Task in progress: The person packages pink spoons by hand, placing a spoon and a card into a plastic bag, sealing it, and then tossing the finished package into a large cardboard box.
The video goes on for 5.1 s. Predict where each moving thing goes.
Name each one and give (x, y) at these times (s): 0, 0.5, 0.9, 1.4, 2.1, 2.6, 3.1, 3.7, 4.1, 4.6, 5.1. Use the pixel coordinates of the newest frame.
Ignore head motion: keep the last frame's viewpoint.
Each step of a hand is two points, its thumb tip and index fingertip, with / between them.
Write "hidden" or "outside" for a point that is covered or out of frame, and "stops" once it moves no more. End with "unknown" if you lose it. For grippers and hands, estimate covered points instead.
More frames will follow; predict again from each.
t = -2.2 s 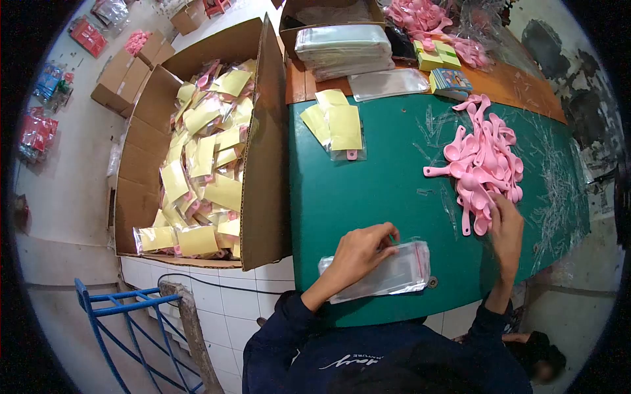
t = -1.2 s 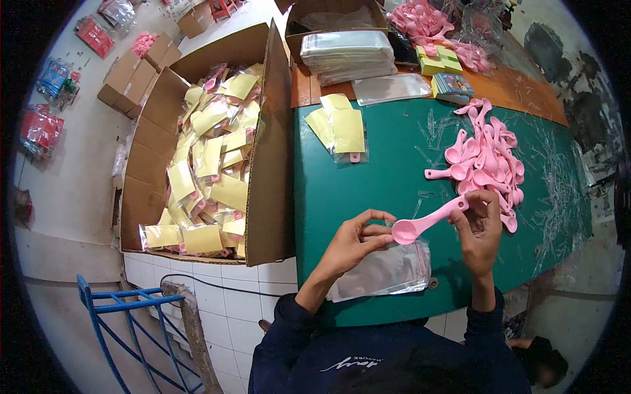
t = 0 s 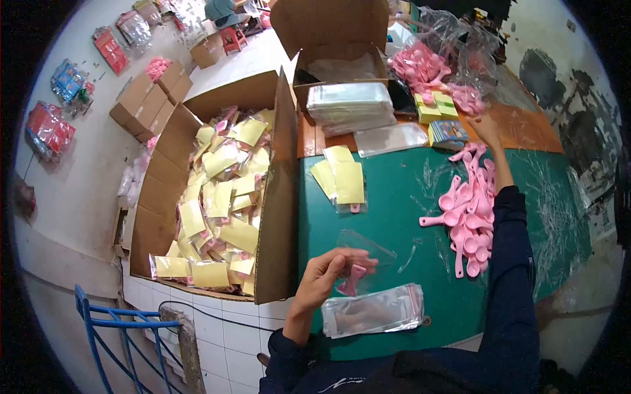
pink plastic spoon: (353, 278) (353, 272) (356, 283) (358, 284) (367, 277) (372, 253) (365, 260) (357, 267) (358, 273) (366, 261) (366, 264)
clear plastic bag: (359, 259) (363, 250) (369, 272) (370, 276) (368, 272) (367, 251) (348, 252) (347, 254) (344, 263) (353, 254) (352, 247)
picture card with yellow back: (450, 130) (433, 138) (429, 212) (401, 250) (379, 256) (374, 238) (353, 239) (350, 243) (345, 249) (350, 241) (352, 243)
left hand: (342, 255)/(366, 253) (353, 238)/(370, 242) (366, 248)/(379, 253) (372, 253)/(377, 256) (362, 275)/(360, 239) (349, 254)/(337, 229) (348, 277)/(343, 252) (350, 277)/(338, 247) (351, 278)/(353, 259) (343, 278)/(349, 270) (353, 275)/(346, 272)
right hand: (472, 128)/(483, 126) (448, 140)/(449, 131) (446, 210)/(444, 195) (422, 243)/(419, 230) (404, 251)/(410, 245) (397, 243)/(398, 230) (367, 288)/(364, 275) (361, 293)/(361, 287) (452, 194)/(454, 191) (378, 268)/(377, 258) (376, 265)/(379, 261)

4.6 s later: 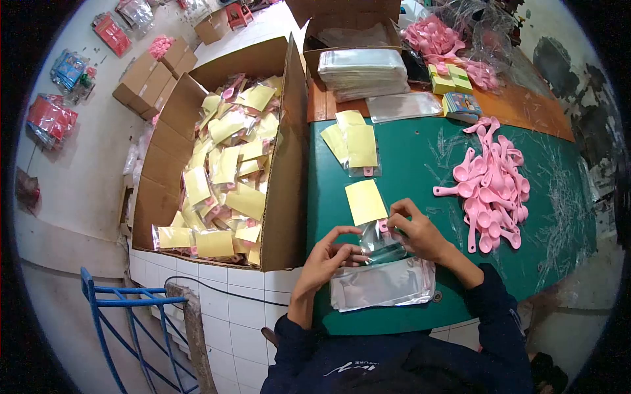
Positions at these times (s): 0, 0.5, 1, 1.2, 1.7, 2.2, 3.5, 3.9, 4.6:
pink plastic spoon: (382, 225) (381, 230) (380, 228) (381, 230) (389, 160) stops
clear plastic bag: (370, 214) (368, 210) (366, 210) (366, 211) (382, 139) stops
picture card with yellow back: (366, 201) (367, 206) (365, 205) (365, 207) (382, 134) stops
pink plastic spoon: hidden hidden hidden hidden hidden (419, 228) (421, 222) (421, 224) (388, 240)
clear plastic bag: hidden hidden hidden hidden (384, 284) (391, 254) (380, 249) (382, 247) (393, 229)
left hand: (354, 245)/(361, 237) (365, 243)/(357, 240) (361, 238)/(353, 232) (363, 242)/(358, 223) (367, 201)/(356, 173) (397, 228)/(407, 222) (381, 244)/(378, 237) (384, 238)/(384, 224) (392, 210)/(407, 214)
right hand: (390, 237)/(390, 226) (389, 233)/(392, 229) (387, 225)/(391, 220) (392, 223)/(392, 214) (468, 198)/(469, 188) (411, 243)/(417, 227) (444, 209)/(449, 198) (445, 211)/(451, 196) (435, 245)/(411, 217)

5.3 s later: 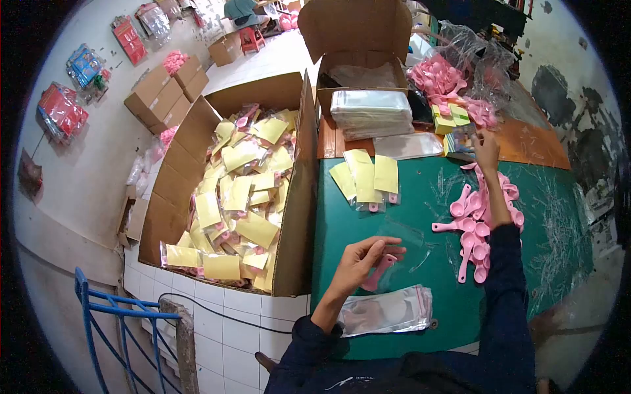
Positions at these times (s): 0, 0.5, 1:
picture card with yellow back: (462, 143) (452, 203) (419, 252)
left hand: (383, 241)/(398, 241) (393, 248)/(404, 250) (396, 255)/(400, 252)
right hand: (471, 139)/(475, 137) (465, 205)/(467, 197) (435, 251)/(433, 237)

